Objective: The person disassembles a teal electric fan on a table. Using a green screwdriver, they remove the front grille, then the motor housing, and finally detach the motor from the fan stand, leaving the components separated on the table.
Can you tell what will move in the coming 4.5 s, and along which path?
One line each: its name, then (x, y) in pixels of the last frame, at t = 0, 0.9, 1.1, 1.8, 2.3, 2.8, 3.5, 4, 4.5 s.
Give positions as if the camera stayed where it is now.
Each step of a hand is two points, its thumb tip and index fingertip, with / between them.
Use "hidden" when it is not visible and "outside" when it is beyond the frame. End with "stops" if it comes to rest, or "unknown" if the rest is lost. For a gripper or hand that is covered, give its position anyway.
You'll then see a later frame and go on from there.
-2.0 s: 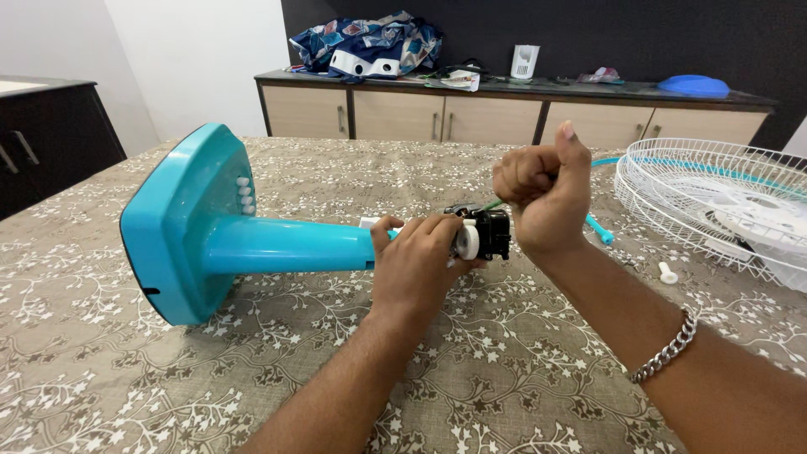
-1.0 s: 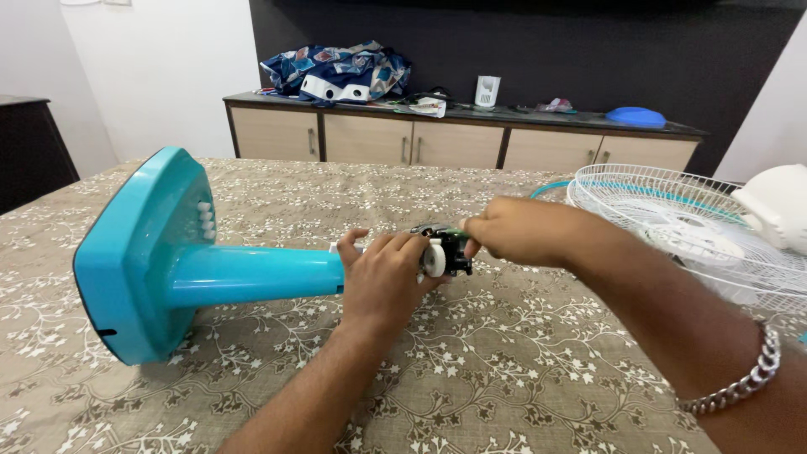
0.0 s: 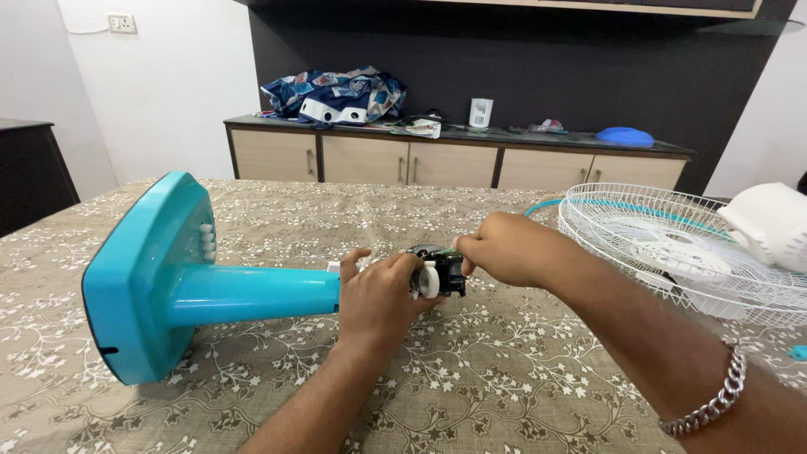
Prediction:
green screwdriver: (450, 251) (446, 252) (447, 252) (445, 252) (447, 250) (449, 248) (462, 232) (450, 236) (449, 239)
right hand: (458, 243)/(468, 276) (460, 250)/(473, 282) (462, 248)/(474, 280) (452, 245)/(473, 272) (449, 254)/(486, 250) (451, 241)/(471, 236) (451, 232)/(446, 198) (443, 240)/(441, 211) (446, 247)/(446, 228)

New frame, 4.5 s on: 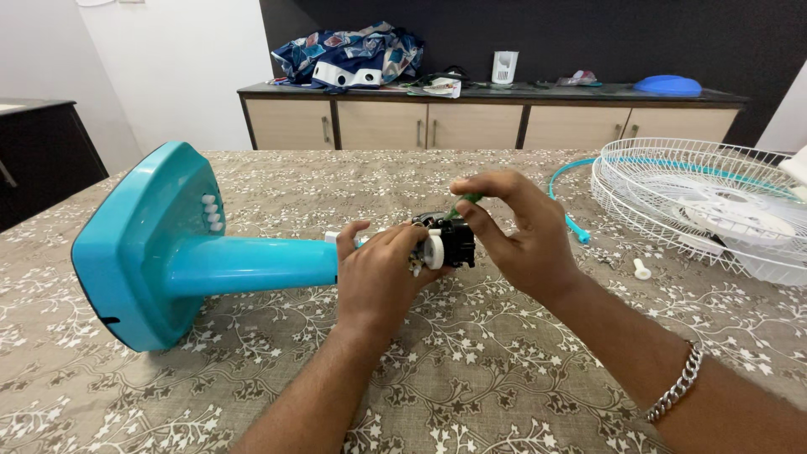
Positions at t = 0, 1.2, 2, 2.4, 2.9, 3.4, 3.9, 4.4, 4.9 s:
green screwdriver: (463, 204) (466, 203) (448, 196) (440, 197) (480, 139) (480, 202) (479, 206) (480, 207) (468, 214)
right hand: (460, 213)/(459, 192) (465, 218)/(462, 179) (436, 230)/(447, 217) (443, 232)/(447, 217) (470, 139)/(463, 139) (476, 205)/(487, 189) (474, 212)/(486, 193) (473, 214)/(486, 196) (460, 231)/(465, 202)

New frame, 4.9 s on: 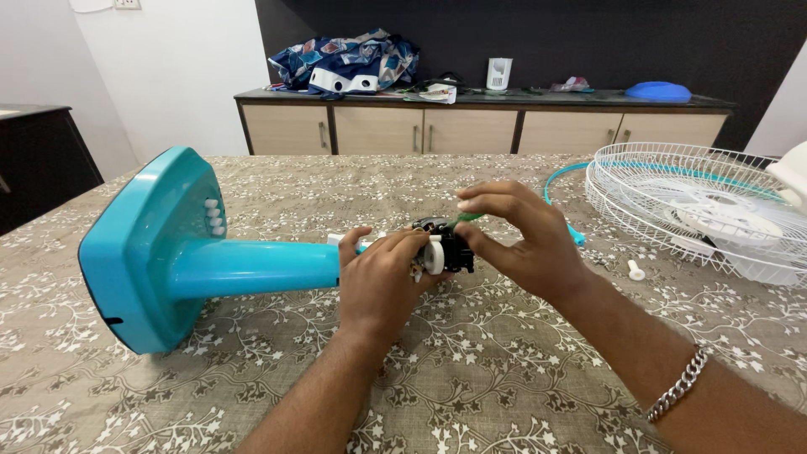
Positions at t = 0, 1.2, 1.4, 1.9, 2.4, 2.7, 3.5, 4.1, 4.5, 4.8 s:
green screwdriver: (468, 217) (473, 216) (470, 226) (510, 189) (458, 200) (449, 200) (463, 210) (441, 205) (441, 205) (440, 212)
right hand: (461, 234)/(465, 206) (478, 221)/(472, 196) (460, 241)/(463, 209) (488, 187)/(486, 195) (439, 233)/(468, 225) (438, 232)/(460, 222) (445, 233)/(458, 222) (445, 240)/(449, 227) (446, 239)/(448, 224) (443, 240)/(442, 222)

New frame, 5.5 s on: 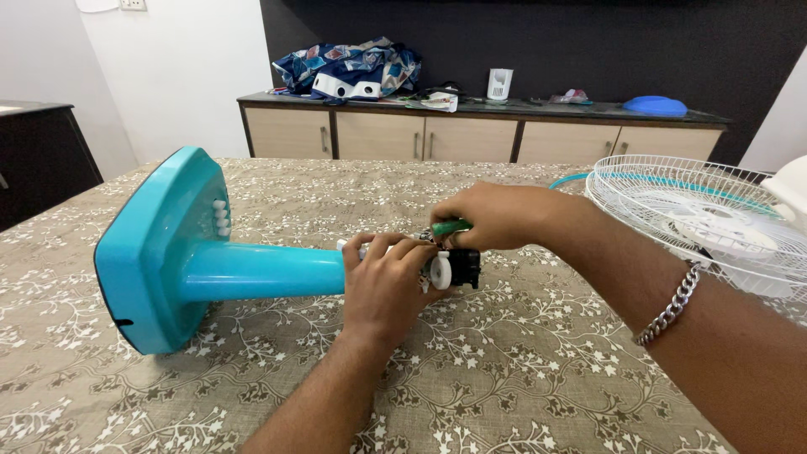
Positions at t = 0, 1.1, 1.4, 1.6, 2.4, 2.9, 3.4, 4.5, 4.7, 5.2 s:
green screwdriver: (450, 227) (451, 230) (451, 234) (456, 239) (451, 227) (558, 211) (563, 240) (489, 241) (490, 239) (498, 260)
left hand: (451, 296)/(433, 251) (450, 295)/(436, 252) (451, 295)/(434, 255) (450, 295)/(433, 255) (452, 297)/(431, 256) (446, 292)/(434, 254) (445, 290)/(433, 251) (452, 282)/(424, 239) (448, 276)/(425, 221) (437, 269)/(427, 224)
right hand: (454, 247)/(442, 238) (463, 242)/(450, 241) (466, 248)/(455, 241) (472, 253)/(464, 246) (455, 250)/(462, 236) (544, 234)/(546, 226) (555, 257)/(558, 251) (479, 232)/(474, 253) (480, 225)/(474, 250) (492, 231)/(484, 251)

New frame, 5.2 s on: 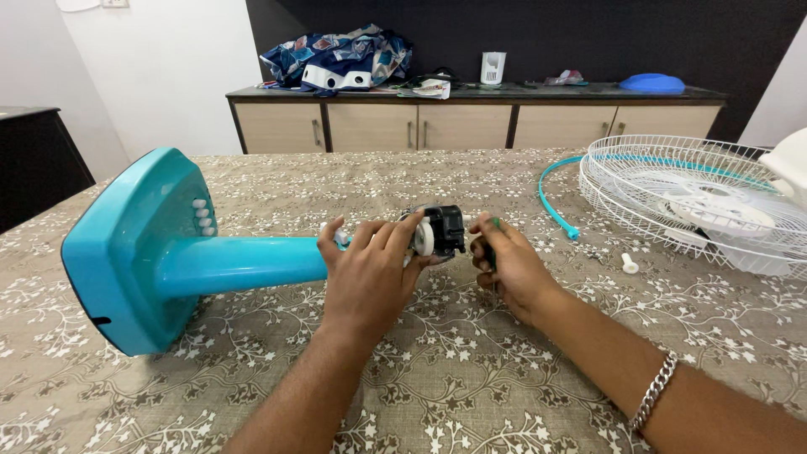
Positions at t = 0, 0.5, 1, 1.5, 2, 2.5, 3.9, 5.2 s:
teal fan stand with motor: (241, 262) (231, 255) (240, 254) (265, 244) (313, 221) (361, 196) (309, 193) (321, 195)
green screwdriver: (490, 246) (494, 256) (486, 262) (471, 248) (509, 257) (525, 250) (484, 229) (431, 249)
left hand: (428, 258)/(415, 212) (414, 243)/(408, 207) (417, 253)/(414, 217) (415, 273)/(427, 238) (425, 256)/(434, 234) (410, 223)/(408, 234) (375, 222)/(405, 218) (376, 214)/(407, 216)
right hand: (483, 217)/(476, 237) (515, 206)/(495, 236) (467, 219)/(463, 251) (448, 204)/(427, 230) (491, 227)/(468, 229) (494, 224)/(493, 227) (491, 231)/(488, 228) (449, 258)/(437, 250)

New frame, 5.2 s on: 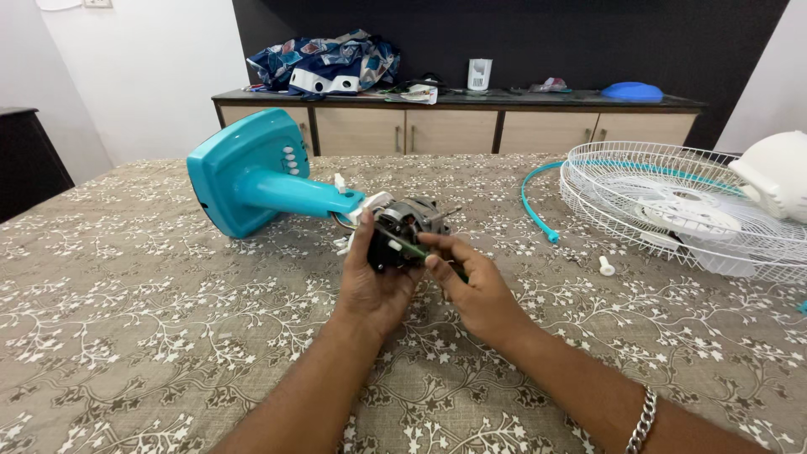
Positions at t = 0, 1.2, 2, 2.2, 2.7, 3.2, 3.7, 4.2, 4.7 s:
green screwdriver: (416, 250) (420, 272) (421, 272) (421, 271) (408, 266) (414, 264) (414, 255) (423, 261) (432, 264)
left hand: (361, 216)/(393, 217) (364, 227)/(383, 223) (365, 226)/(385, 224) (365, 225)/(386, 224) (364, 226)/(384, 223) (364, 226)/(385, 226) (369, 229)/(386, 231) stops
right hand: (434, 259)/(422, 252) (432, 268)/(402, 272) (433, 268)/(404, 272) (431, 268)/(403, 272) (423, 276)/(405, 270) (425, 273)/(410, 266) (422, 259)/(408, 265) (428, 269)/(427, 258) (427, 272)/(437, 273)

